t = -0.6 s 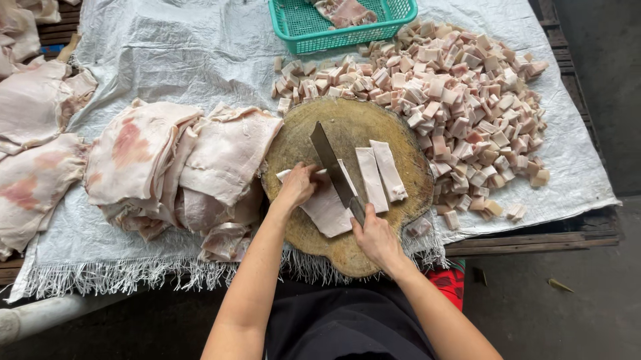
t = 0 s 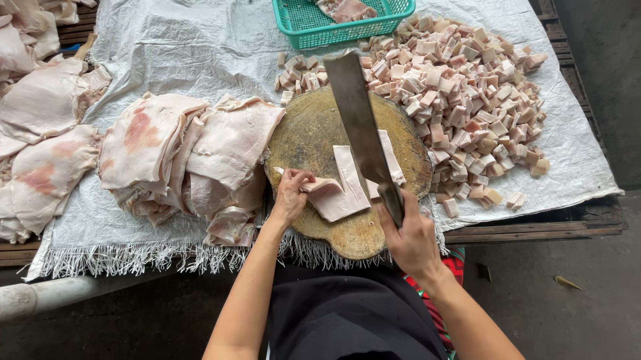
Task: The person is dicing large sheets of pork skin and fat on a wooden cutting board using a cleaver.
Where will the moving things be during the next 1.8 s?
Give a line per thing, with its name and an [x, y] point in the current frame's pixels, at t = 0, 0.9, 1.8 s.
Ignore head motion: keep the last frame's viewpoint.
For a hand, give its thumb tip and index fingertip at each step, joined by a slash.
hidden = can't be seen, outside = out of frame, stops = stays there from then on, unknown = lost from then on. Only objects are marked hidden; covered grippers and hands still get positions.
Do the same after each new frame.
steel cleaver: [363, 135] [354, 198] [350, 177]
small sheet of pork skin: [330, 196] [319, 185] [333, 181]
left hand: [303, 194]/[314, 182] [296, 171]/[301, 155] [318, 157]/[313, 154]
right hand: [383, 211]/[391, 199] [375, 245]/[387, 236] [370, 222]/[378, 214]

